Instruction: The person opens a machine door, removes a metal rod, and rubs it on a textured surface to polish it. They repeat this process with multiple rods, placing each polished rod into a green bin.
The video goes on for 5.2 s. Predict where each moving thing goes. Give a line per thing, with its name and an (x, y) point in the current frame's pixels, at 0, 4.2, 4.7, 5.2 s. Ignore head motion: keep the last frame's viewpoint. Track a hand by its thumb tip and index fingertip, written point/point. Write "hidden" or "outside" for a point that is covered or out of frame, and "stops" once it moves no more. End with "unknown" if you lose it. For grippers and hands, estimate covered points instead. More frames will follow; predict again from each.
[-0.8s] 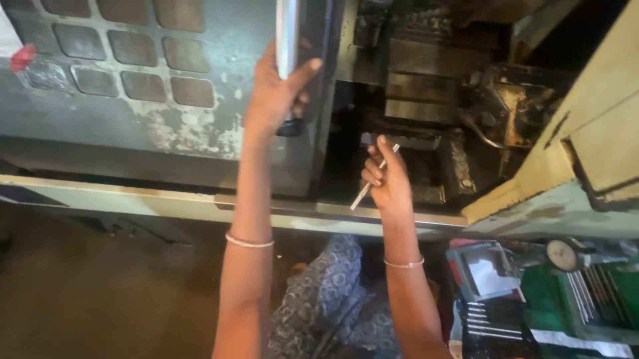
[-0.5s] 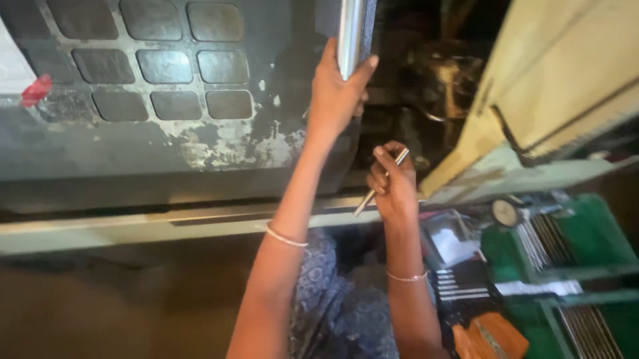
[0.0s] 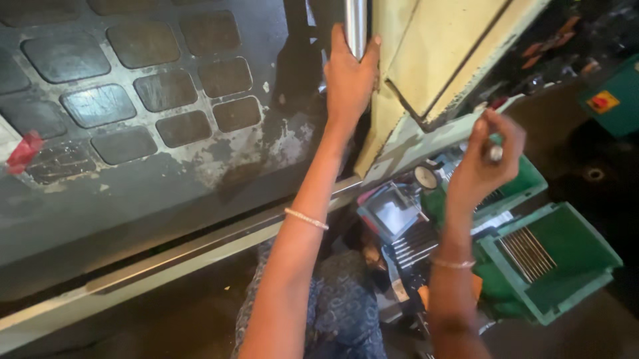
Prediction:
gray sliding machine door: (150, 125) (216, 145) stops
steel rod: (494, 151) (422, 210) (411, 204) (404, 211)
right hand: (477, 121)/(483, 114) (404, 204)/(409, 197) (408, 206)/(420, 197) (411, 209)/(415, 201)

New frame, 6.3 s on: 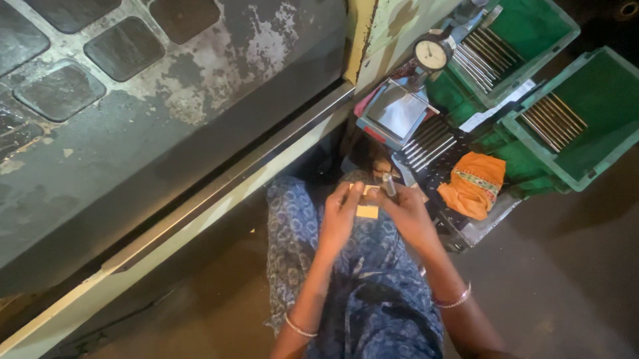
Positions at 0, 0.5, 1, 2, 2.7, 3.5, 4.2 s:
steel rod: (389, 186) (362, 199) (360, 209) (371, 226) (405, 219) (400, 195) (382, 186)
slotted brass-colored block: (367, 203) (356, 204) (355, 216) (366, 219) (335, 201) (369, 188) (352, 198)
left hand: (356, 185)/(362, 199) (345, 183)/(360, 189) (352, 189)/(362, 203) (362, 199)/(365, 213) (331, 185)/(342, 193) (299, 189)/(309, 198) (334, 189)/(349, 201)
right hand: (376, 192)/(372, 194) (371, 206)/(373, 198) (373, 215)/(370, 228) (360, 240)/(361, 239) (381, 219)/(378, 229) (379, 199)/(377, 194) (400, 194)/(383, 184)

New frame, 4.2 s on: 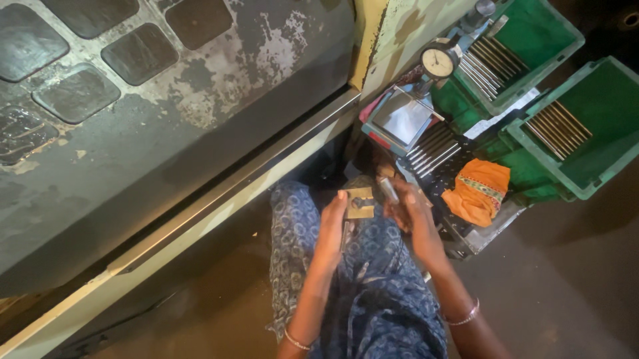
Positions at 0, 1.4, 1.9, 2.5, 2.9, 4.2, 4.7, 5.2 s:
steel rod: (389, 191) (369, 215) (404, 195) (362, 201) (416, 136) (480, 62) hidden hidden
slotted brass-colored block: (358, 202) (362, 222) (360, 214) (365, 212) hidden hidden hidden hidden
steel rod: hidden hidden hidden hidden hidden hidden (459, 140) (447, 162)
left hand: (341, 194)/(356, 205) (358, 196)/(370, 213) (349, 194)/(363, 205) (348, 178)/(362, 178) (367, 162)/(370, 149) (391, 167)/(395, 165) (419, 152)/(415, 156) (405, 167)/(413, 165)
right hand: (407, 199)/(390, 189) (377, 234)/(374, 221) (382, 208)/(389, 210) (361, 221)/(375, 201) (413, 143)/(422, 136) (468, 47)/(470, 57) (458, 123)/(470, 121) (442, 162)/(457, 141)

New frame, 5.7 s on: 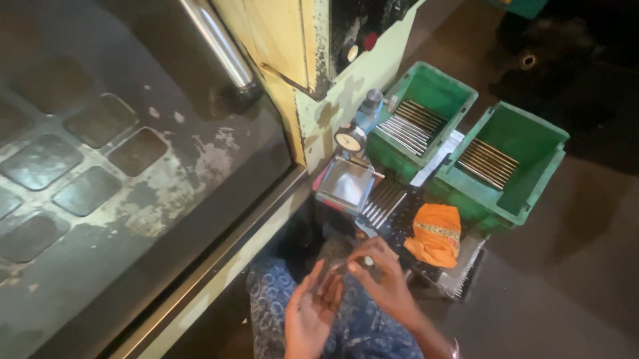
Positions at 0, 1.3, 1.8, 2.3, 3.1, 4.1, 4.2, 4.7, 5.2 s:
steel rod: (357, 262) (335, 296) (311, 301) (306, 311) (320, 308) (254, 284) (233, 282) (23, 153) (42, 134)
left hand: (304, 280)/(323, 262) (297, 300)/(310, 297) (298, 312)/(305, 302) (293, 319)/(300, 312) (299, 308)/(306, 310) (205, 294)/(213, 274) (180, 288)/(187, 266) outside (6, 152)/outside
right hand: (350, 269)/(351, 260) (335, 286)/(325, 296) (310, 283)/(299, 301) (310, 293)/(306, 317) (332, 291)/(328, 313) (233, 279)/(218, 286) (207, 276)/(193, 278) (9, 159)/outside (29, 139)/outside

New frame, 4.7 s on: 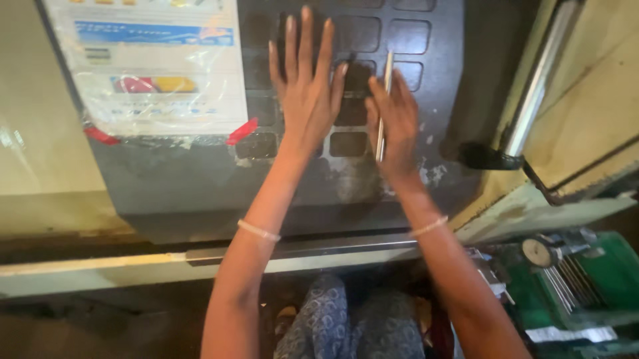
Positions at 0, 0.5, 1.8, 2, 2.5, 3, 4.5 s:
steel rod: (384, 106) (375, 97) (373, 109) (373, 110) (373, 109) (372, 110) (369, 115)
left hand: (342, 68)/(326, 27) (354, 95)/(334, 56) (354, 100)/(343, 64) stops
right hand: (370, 103)/(375, 82) (364, 95)/(366, 72) (365, 108)/(364, 82) (365, 108)/(364, 83) (364, 106)/(364, 82) (364, 108)/(363, 84) (360, 112)/(362, 88)

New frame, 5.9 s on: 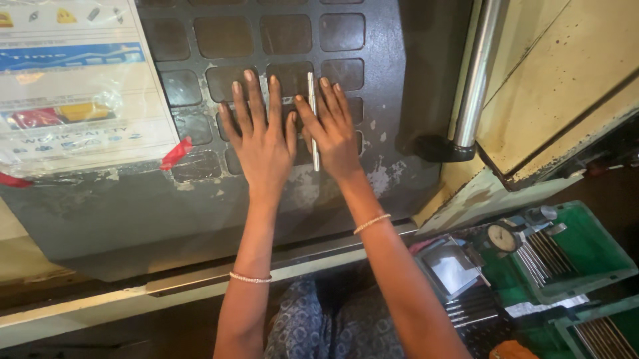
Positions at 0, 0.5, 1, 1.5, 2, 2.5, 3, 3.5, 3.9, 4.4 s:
steel rod: (313, 122) (313, 123) (313, 122) (314, 122) (314, 122) (313, 123) (317, 146) (328, 171) stops
left hand: (291, 112)/(272, 79) (291, 113)/(272, 79) (291, 113)/(272, 79) (292, 113)/(273, 80) (291, 113)/(273, 79) (292, 115)/(272, 81) (294, 128)/(278, 96) (303, 148)/(292, 116) stops
right hand: (306, 119)/(299, 94) (305, 119)/(299, 96) (304, 121)/(299, 96) (305, 121)/(299, 96) (305, 119)/(300, 96) (303, 121)/(298, 96) (309, 147)/(304, 123) (320, 172)/(316, 149) stops

